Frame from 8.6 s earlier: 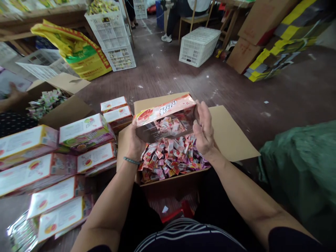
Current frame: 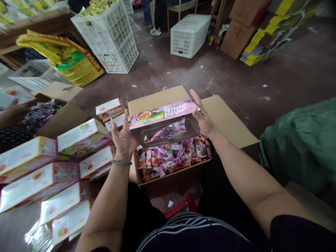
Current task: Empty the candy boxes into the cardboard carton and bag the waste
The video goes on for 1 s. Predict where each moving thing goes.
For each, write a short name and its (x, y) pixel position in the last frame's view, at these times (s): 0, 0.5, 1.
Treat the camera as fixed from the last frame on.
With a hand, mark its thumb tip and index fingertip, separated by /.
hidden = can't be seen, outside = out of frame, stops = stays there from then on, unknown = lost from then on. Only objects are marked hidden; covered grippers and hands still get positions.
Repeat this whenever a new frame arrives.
purple passion fruit candy box: (164, 122) (267, 129) outside
left hand: (112, 120)/(132, 110) (116, 126)/(126, 127) (112, 135)/(118, 134)

